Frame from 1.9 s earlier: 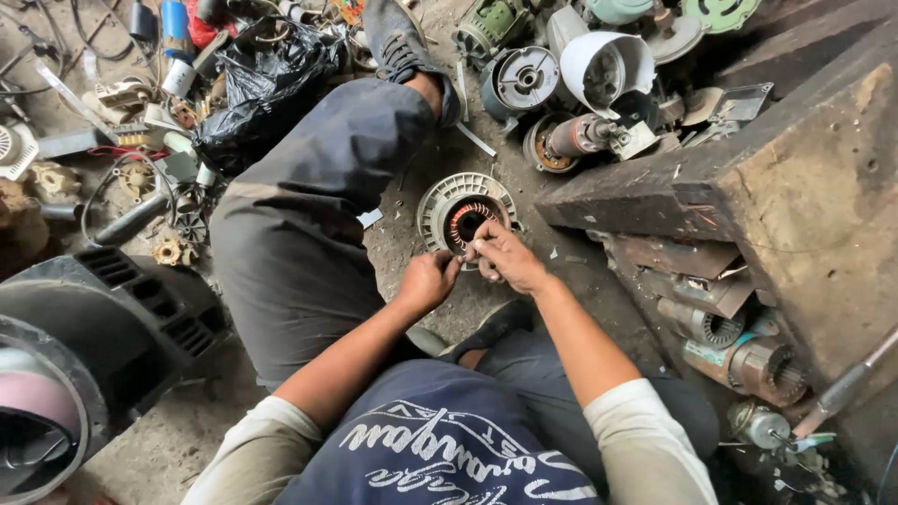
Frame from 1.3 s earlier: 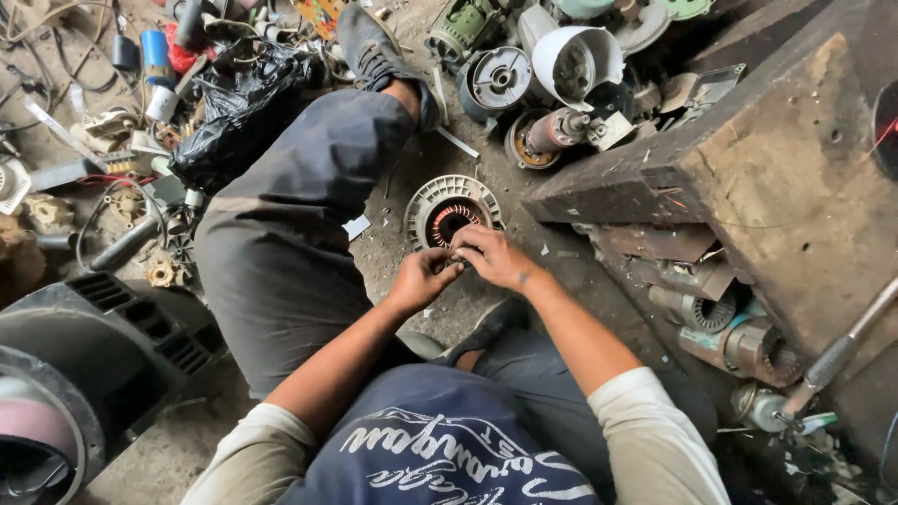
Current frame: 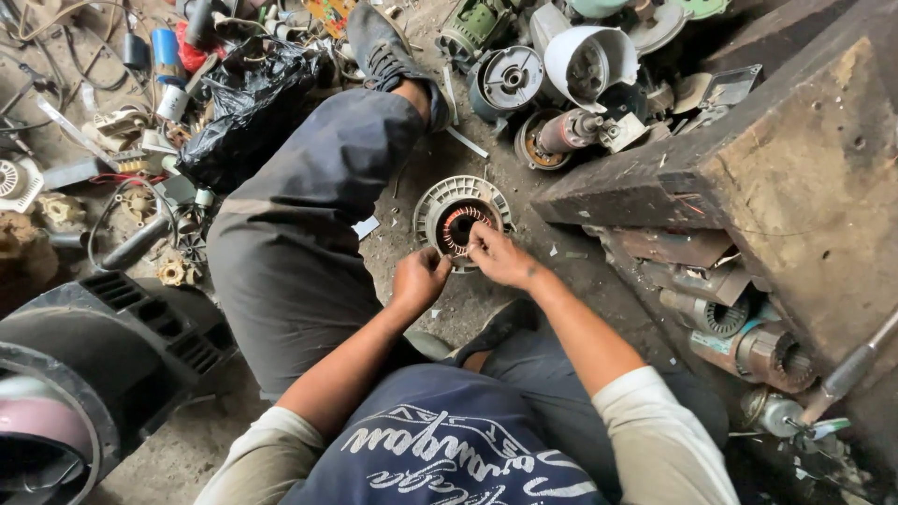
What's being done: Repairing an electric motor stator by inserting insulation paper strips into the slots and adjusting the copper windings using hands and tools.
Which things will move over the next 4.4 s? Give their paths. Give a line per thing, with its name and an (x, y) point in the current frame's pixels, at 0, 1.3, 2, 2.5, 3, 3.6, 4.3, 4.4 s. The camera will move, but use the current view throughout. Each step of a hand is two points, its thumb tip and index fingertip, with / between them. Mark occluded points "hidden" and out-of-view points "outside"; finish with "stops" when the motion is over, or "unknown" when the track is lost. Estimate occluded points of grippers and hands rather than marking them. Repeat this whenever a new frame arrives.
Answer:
motor stator with copper windings: (466, 229) (469, 245) (471, 239) (469, 240) (466, 241) (465, 244) (471, 265) (471, 265)
red-handled scissors: hidden outside (670, 429) (480, 315) (473, 293) (475, 291) (888, 405) (877, 393)
left hand: (449, 259)/(438, 273) (407, 240)/(399, 228) (473, 222)/(468, 220) (460, 251)/(458, 243) (458, 257)/(457, 250) (455, 257)/(456, 250) (273, 212)/(282, 198) (69, 117)/(98, 116)
right hand: (473, 246)/(475, 246) outside (662, 397)/(640, 376) (497, 294)/(458, 323) (500, 270)/(454, 303) (497, 272)/(456, 305) outside/(889, 386) outside/(889, 373)

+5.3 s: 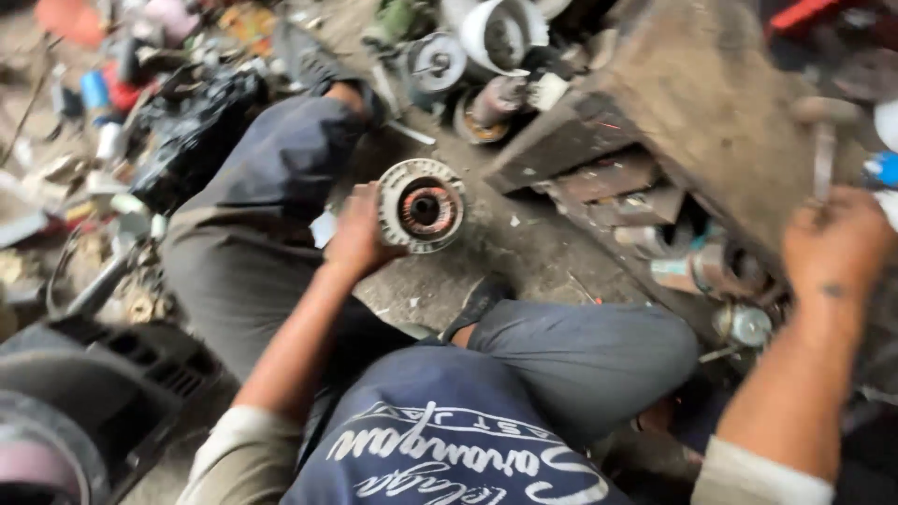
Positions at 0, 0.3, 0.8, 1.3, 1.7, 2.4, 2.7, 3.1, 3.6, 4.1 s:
motor stator with copper windings: (427, 210) (418, 211) (409, 205) (414, 206) stops
metal-handled hammer: (822, 175) (528, 193) (432, 206) (457, 196) (442, 241) (454, 233) (436, 243) (446, 239) (483, 218) (498, 240)
left hand: (404, 250)/(380, 184) (440, 249)/(397, 184) (432, 245)/(398, 182) (434, 247)/(401, 183) (433, 251)/(401, 187) (423, 260)/(404, 187) (423, 260)/(403, 191) (424, 258)/(404, 190) (430, 230)/(387, 199) (426, 221)/(427, 173)
right hand: (815, 213)/(829, 203) (541, 238)/(529, 202) (458, 223)/(433, 207) (474, 225)/(463, 192) (452, 260)/(443, 239) (452, 264)/(448, 233) (441, 272)/(435, 243) (454, 264)/(443, 238) (487, 237)/(485, 208) (505, 261)/(498, 235)

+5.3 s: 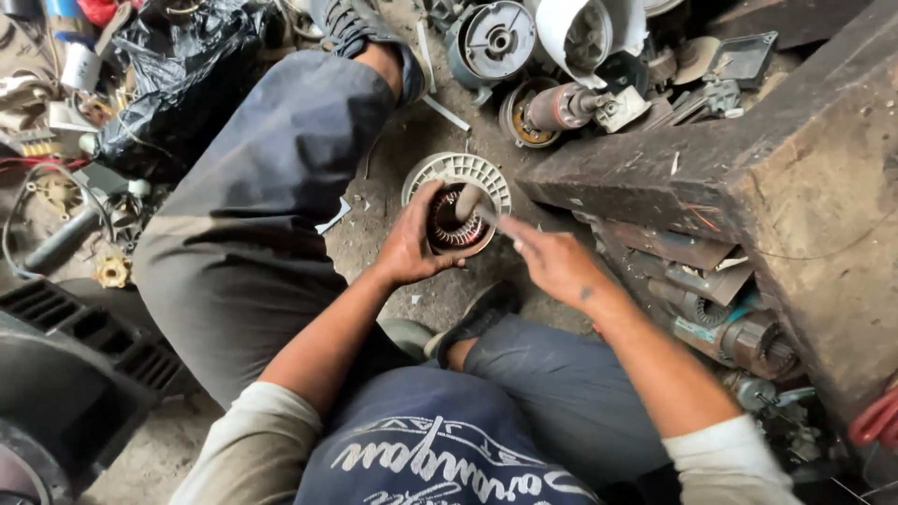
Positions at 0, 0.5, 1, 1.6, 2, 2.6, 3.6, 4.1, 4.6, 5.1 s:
metal-handled hammer: (498, 224) (493, 243) (496, 241) (484, 249) (475, 258) (493, 244) (850, 351) (871, 380) stops
left hand: (465, 266)/(442, 181) (463, 268)/(450, 181) (466, 267)/(454, 179) (463, 268)/(456, 181) (464, 268)/(453, 179) (465, 268)/(454, 177) (408, 188)/(399, 172) (434, 174)/(405, 198) (418, 225)/(439, 186) (414, 186)/(404, 190)
right hand: (523, 250)/(504, 223) (515, 261)/(491, 238) (525, 258)/(495, 236) (484, 283)/(490, 251) (477, 288)/(478, 256) (503, 277)/(499, 241) (852, 398)/(881, 375) (496, 207)/(477, 220) (451, 253)/(513, 187) (531, 210)/(502, 209)

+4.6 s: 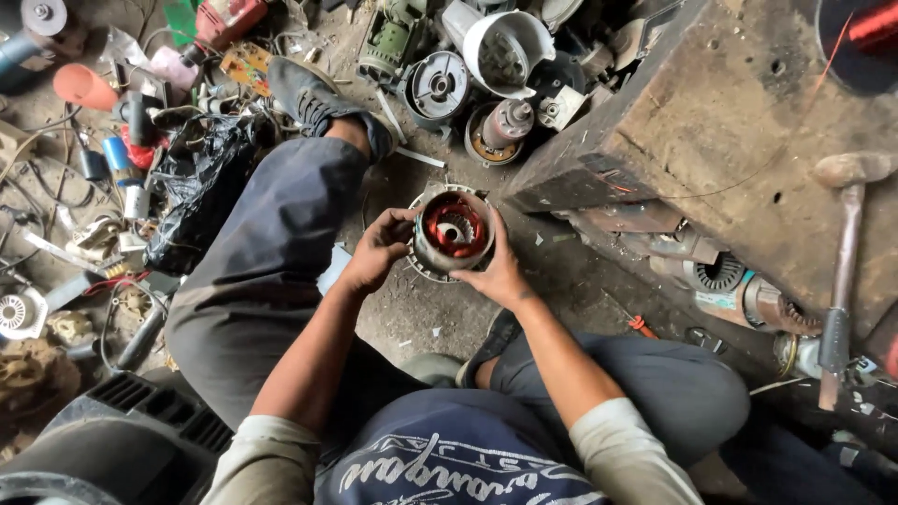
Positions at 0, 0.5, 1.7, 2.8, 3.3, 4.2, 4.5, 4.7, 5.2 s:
motor stator with copper windings: (453, 230) (455, 239) (457, 285) (453, 287) (454, 298) (459, 292) (464, 292) (464, 295) (466, 280)
left hand: (409, 255)/(418, 216) (410, 226)/(409, 235) (309, 489)/(308, 446) (411, 324)/(409, 311) (411, 309)/(419, 296) (452, 291)/(451, 285) (452, 293)/(452, 289) (453, 293)/(451, 289) (451, 288)/(450, 279)
right hand: (447, 274)/(488, 202) (510, 217)/(497, 228) (513, 274)/(510, 258) (435, 304)/(443, 283) (450, 299)/(445, 293) (470, 311)/(460, 293) (464, 312)/(461, 300) (467, 313)/(466, 306) (485, 335)/(482, 337)

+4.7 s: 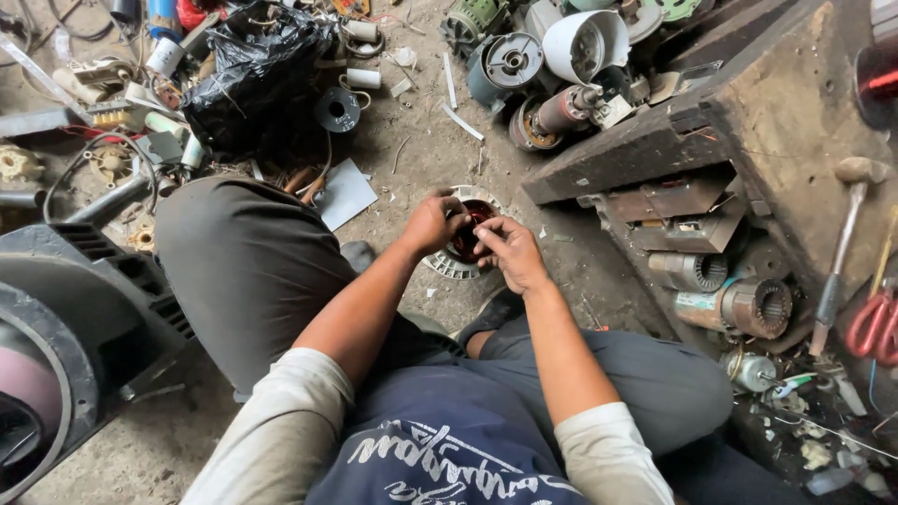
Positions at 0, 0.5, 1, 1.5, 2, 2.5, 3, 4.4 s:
left hand: (467, 219)/(465, 217) (465, 216)/(464, 210) (488, 197)/(487, 193) (454, 174)/(456, 167) (467, 227)/(436, 207) (458, 218)/(461, 192) (457, 222)/(453, 211) (477, 259)/(478, 253)
right hand: (481, 231)/(480, 228) (504, 240)/(500, 242) (561, 260)/(558, 256) (480, 222)/(478, 215) (493, 222)/(484, 203) (486, 248)/(486, 240) (482, 259)/(483, 251) (513, 248)/(504, 233)

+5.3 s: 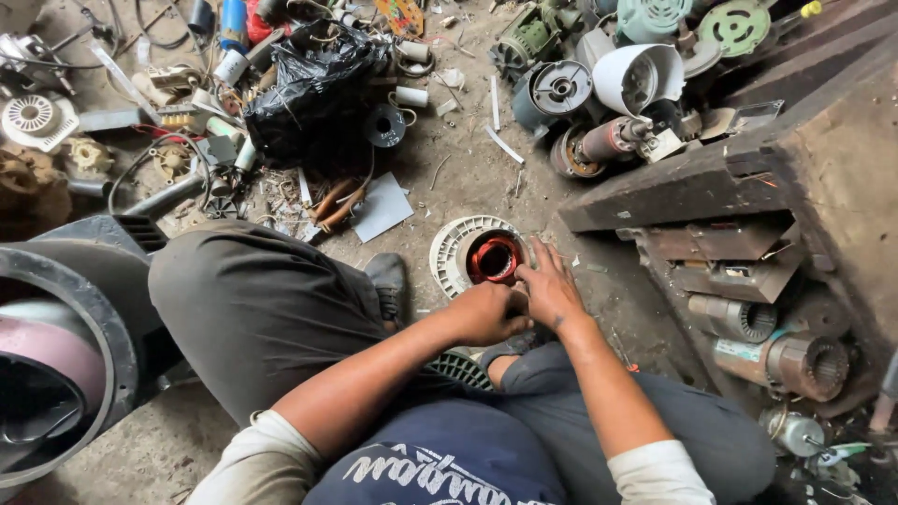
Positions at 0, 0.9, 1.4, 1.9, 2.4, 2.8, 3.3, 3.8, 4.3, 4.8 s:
left hand: (525, 324)/(521, 321) (500, 279)/(495, 279) (510, 279)/(513, 273) (536, 282)/(535, 279) (478, 231)/(489, 230) (460, 273)/(476, 264) (462, 277)/(476, 270) (457, 275)/(471, 264) (477, 283)/(473, 274) (485, 281)/(479, 270)
right hand: (517, 290)/(520, 279) (512, 273)/(516, 279) (539, 267)/(541, 255) (689, 285)/(668, 327) (513, 324)/(508, 322) (528, 310)/(524, 312) (523, 301)/(517, 295) (533, 304)/(524, 299) (500, 289)/(502, 278) (489, 279)/(486, 268)

